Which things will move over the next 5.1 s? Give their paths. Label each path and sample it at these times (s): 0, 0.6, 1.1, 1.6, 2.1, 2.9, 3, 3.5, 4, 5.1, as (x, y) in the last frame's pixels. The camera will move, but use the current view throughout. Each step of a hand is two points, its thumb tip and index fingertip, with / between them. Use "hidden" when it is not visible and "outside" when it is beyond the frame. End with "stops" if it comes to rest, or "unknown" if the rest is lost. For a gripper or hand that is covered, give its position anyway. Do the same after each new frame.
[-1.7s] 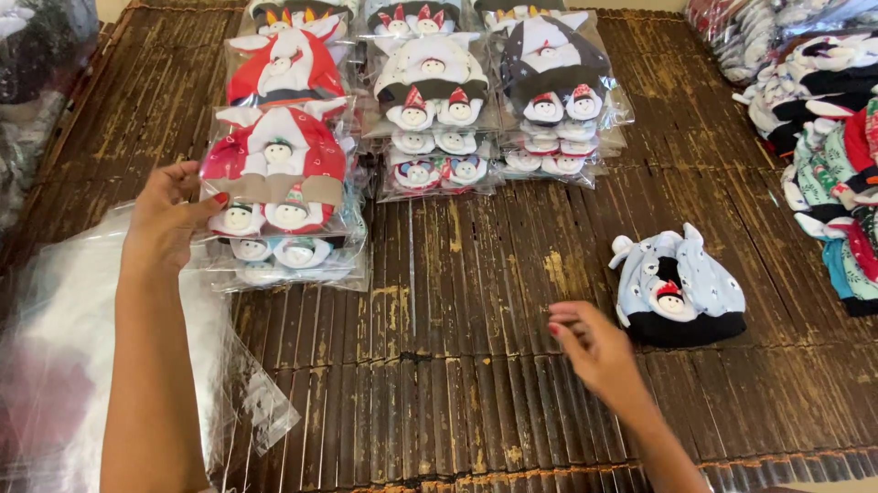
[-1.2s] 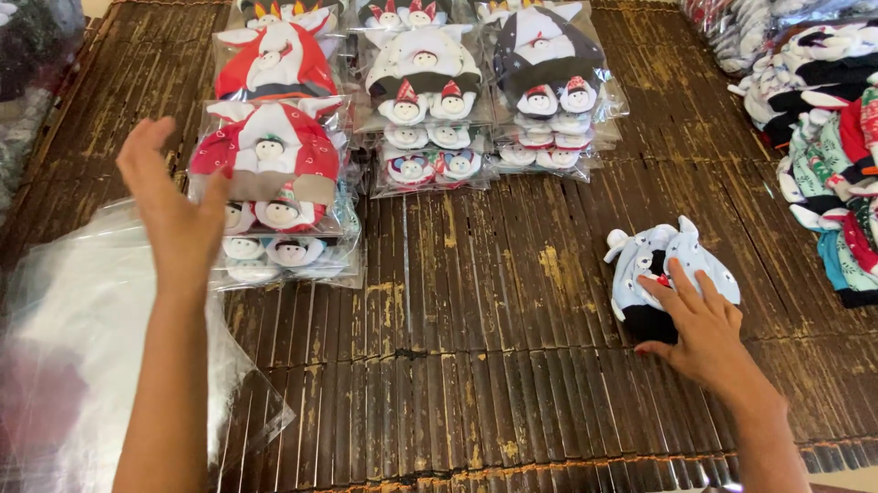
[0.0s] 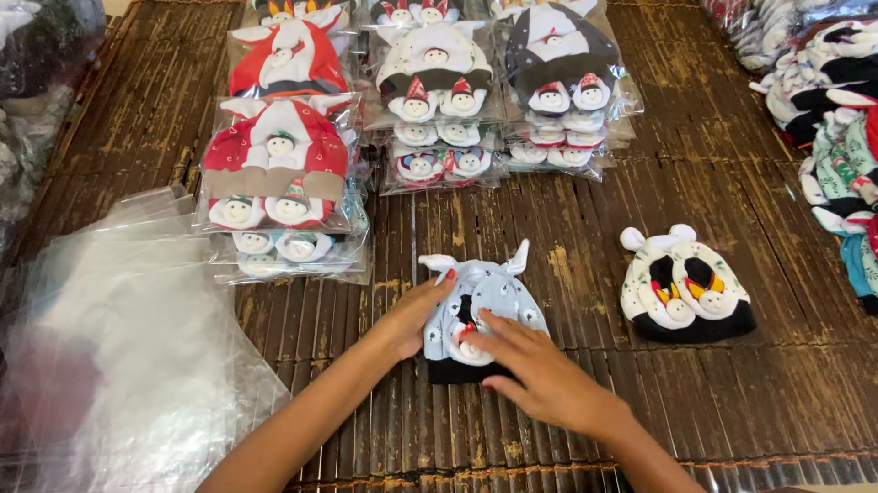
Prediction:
light blue baby hat with black brim: (486, 318) (485, 323) (487, 312) (490, 313) (489, 316) (483, 312) (480, 310) (487, 308) (488, 307) (498, 299)
light blue bootie with snowman face: (471, 329) (465, 336) (476, 320) (564, 280) (577, 288) stops
light blue bootie with snowman face: hidden hidden hidden (477, 321) (477, 321) (477, 321) (477, 321) (478, 315) (480, 315) (541, 285)
left hand: (456, 270)/(456, 283) (468, 299)/(462, 272) (448, 272)/(426, 241) (434, 280)/(429, 250) (439, 294)/(440, 262) (448, 294)/(438, 257) (451, 295)/(437, 257) (462, 269)/(465, 244) (500, 256)/(491, 252) (469, 367)/(480, 331)
right hand: (498, 372)/(468, 332) (510, 296)/(510, 278) (503, 304)/(527, 261) (595, 306)/(577, 289) (531, 304)/(543, 301) (531, 298)/(531, 288) (515, 309)/(512, 295) (488, 350)/(472, 318) (498, 356)/(478, 325) (552, 283)/(542, 280)

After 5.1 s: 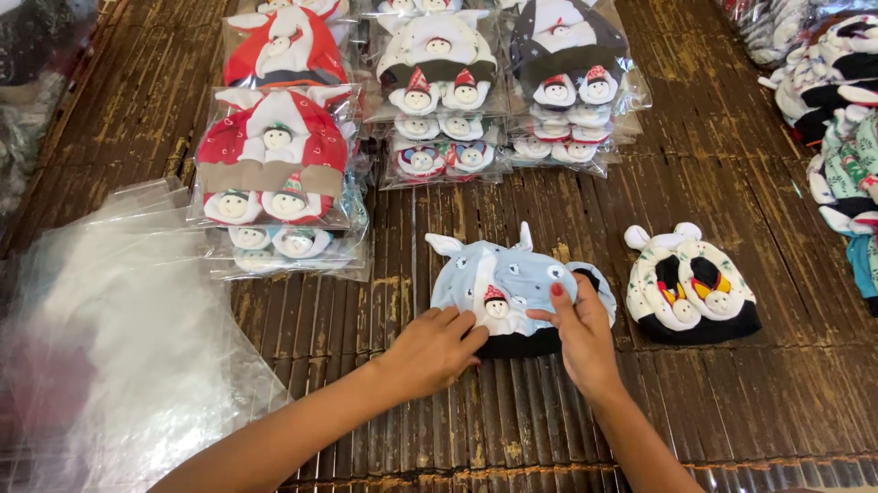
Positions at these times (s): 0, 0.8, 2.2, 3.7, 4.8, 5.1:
light blue bootie with snowman face: (595, 290) (595, 290) (595, 290) (574, 297) (508, 348) (518, 342)
light blue bootie with snowman face: (543, 283) (489, 348) (463, 354) (471, 363) stops
left hand: (469, 365)/(481, 330) (465, 316)/(474, 309) (449, 342)/(464, 327) (438, 331)/(448, 329) (496, 310)/(500, 307) (501, 323)/(508, 317)
right hand: (555, 282)/(544, 278) (506, 380)/(490, 357) (471, 372)/(473, 353) (567, 336)/(562, 306) (514, 380)/(493, 354) (509, 357)/(502, 336)

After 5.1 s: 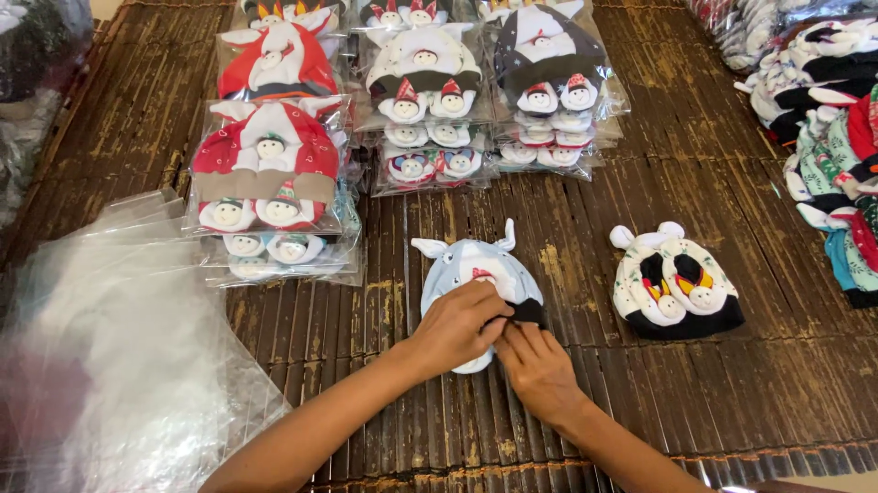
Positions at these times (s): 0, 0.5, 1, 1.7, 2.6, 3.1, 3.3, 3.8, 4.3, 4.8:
light blue bootie with snowman face: (469, 362) (469, 362) (469, 362) (469, 362) (461, 354) stops
left hand: (497, 320)/(504, 313) (496, 332)/(503, 319) (491, 335)/(511, 314) (481, 332)/(502, 325) (438, 350)/(449, 327) (434, 349)/(438, 345) (434, 348)/(435, 346) (423, 354)/(432, 349) (427, 348)/(426, 349) (430, 352)/(429, 353)
right hand: (505, 354)/(498, 333) (553, 351)/(534, 333) (522, 347)/(529, 342) (533, 335)/(535, 320) (471, 359)/(474, 354) (471, 343)/(472, 332) (476, 342)/(475, 330) (456, 363)/(456, 335) (488, 332)/(481, 300) (460, 298)/(455, 263)

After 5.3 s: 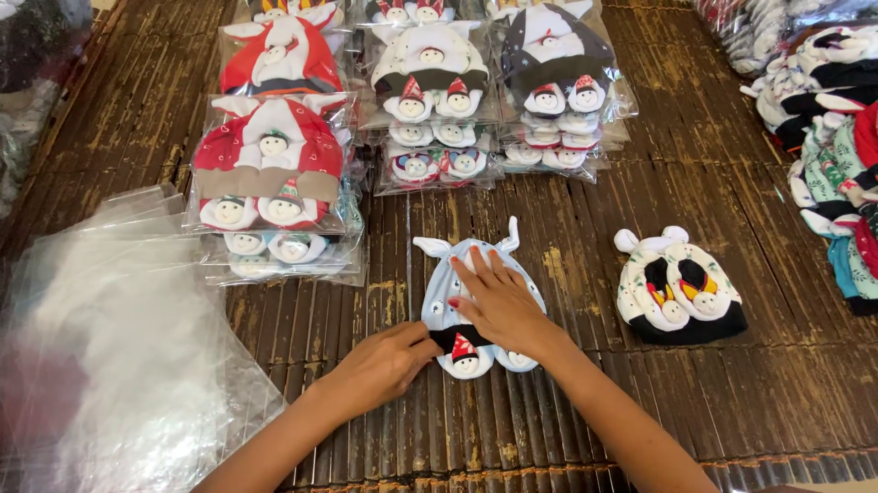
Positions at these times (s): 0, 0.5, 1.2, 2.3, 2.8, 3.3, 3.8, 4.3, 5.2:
light blue baby hat with black brim: (483, 296) (483, 295) (483, 295) (483, 295) (484, 299) (483, 299) (496, 354) (488, 349) (496, 340)
light blue bootie with snowman face: (517, 356) (517, 356) (517, 356) (517, 356) (531, 360) (534, 361) (554, 418) (550, 406) hidden
light blue bootie with snowman face: (465, 356) (465, 356) (465, 356) (465, 356) (465, 359) (466, 360) (489, 417) (488, 400) (488, 395)
clear plastic bag: hidden (136, 353) (137, 349) (458, 266) (462, 263) (463, 254) (481, 263) (472, 263) (454, 262)
left hand: (423, 357)/(434, 348) (184, 400)/(169, 392) (162, 390)/(153, 390) (457, 281)/(458, 280) (464, 308)/(464, 286) (463, 299)/(457, 293) (459, 269)/(470, 260) (471, 325)/(487, 306) (487, 281)/(503, 263)
right hand: (462, 300)/(462, 259) (546, 291)/(534, 278) (505, 345)/(490, 298) (534, 261)/(522, 276) (507, 301)/(531, 289) (486, 312)/(494, 282) (525, 376)/(514, 357) (524, 352)/(521, 326) (479, 348)/(485, 311)

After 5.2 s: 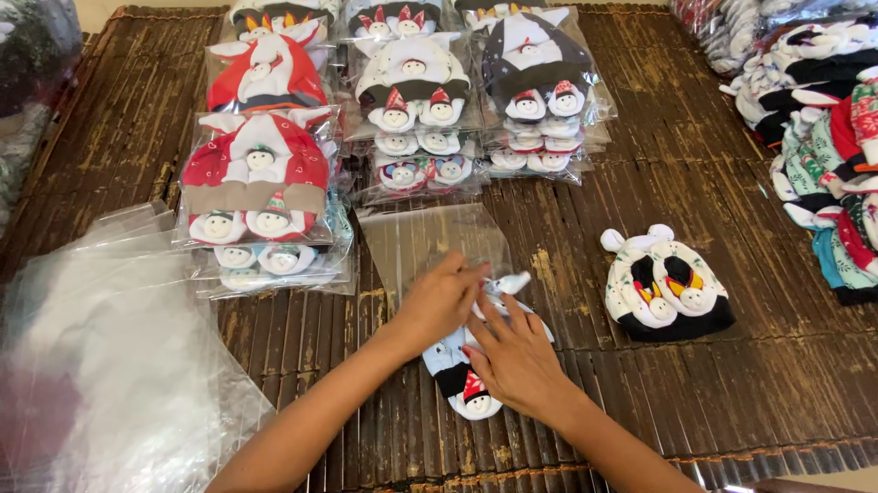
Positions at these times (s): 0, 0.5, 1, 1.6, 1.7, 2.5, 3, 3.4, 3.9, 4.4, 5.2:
light blue baby hat with black brim: (483, 342) (480, 343) (476, 340) (476, 341) (476, 340) (479, 332) (477, 324) (476, 323) (475, 320) (474, 318) (476, 311)
light blue bootie with snowman face: hidden hidden (519, 381) (513, 383) (512, 383) hidden hidden hidden (524, 370) (522, 361) (529, 335)
light blue bootie with snowman face: (476, 396) (480, 398) (480, 397) (477, 401) (477, 401) (477, 398) (471, 387) (470, 387) (470, 390) (472, 388) (486, 376)
left hand: (473, 285)/(488, 266) (485, 290)/(503, 263) (472, 288)/(486, 257) (475, 294)/(489, 262) (479, 298)/(490, 265) (490, 311)/(507, 283) (488, 308)/(504, 280) (484, 303)/(498, 276) (476, 328)/(482, 288) (469, 333)/(481, 295) (473, 328)/(488, 283)
right hand: (467, 350)/(472, 314) (465, 349)/(465, 326) (489, 316)/(490, 311) (483, 327)/(486, 306) (488, 327)/(497, 312) (459, 356)/(459, 337) (459, 346)/(458, 329) (455, 341)/(454, 325) (532, 347)/(533, 332) (521, 338)/(528, 318) (500, 335)/(506, 317)

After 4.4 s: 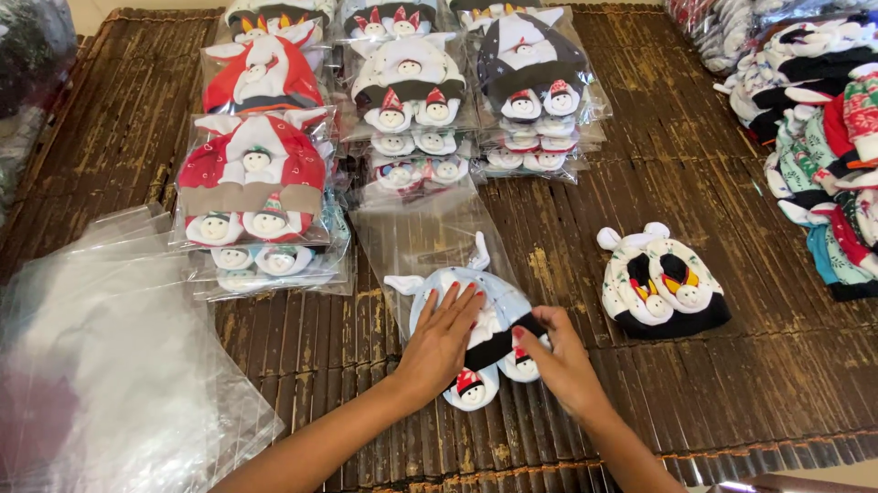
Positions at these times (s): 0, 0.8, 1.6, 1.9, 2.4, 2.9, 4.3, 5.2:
light blue baby hat with black brim: (472, 318) (475, 310) (476, 284) (474, 282) (498, 303) (487, 282) (488, 269) (482, 267)
light blue bootie with snowman face: (520, 360) (528, 333) (522, 310) (520, 308) (524, 319) (530, 332) (520, 320) (511, 313)
light blue bootie with snowman face: (471, 388) (485, 375) (468, 330) (466, 331) (459, 355) (461, 336) (469, 322) (457, 308)
clear plastic bag: (439, 257) (443, 272) (474, 285) (475, 289) (502, 324) (494, 307) (492, 309) (485, 303)
left hand: (467, 332)/(479, 294) (472, 328)/(486, 283) (522, 379)/(535, 330) (509, 376)/(527, 330) (520, 415)/(545, 370) (515, 385)/(543, 360) (435, 326)/(435, 326) (418, 323)/(422, 323)
right hand: (520, 338)/(526, 317) (499, 335)/(504, 316) (510, 361)/(525, 326) (514, 377)/(537, 324) (522, 416)/(520, 391) (478, 389)/(483, 334) (561, 321)/(557, 328) (558, 324)/(557, 332)

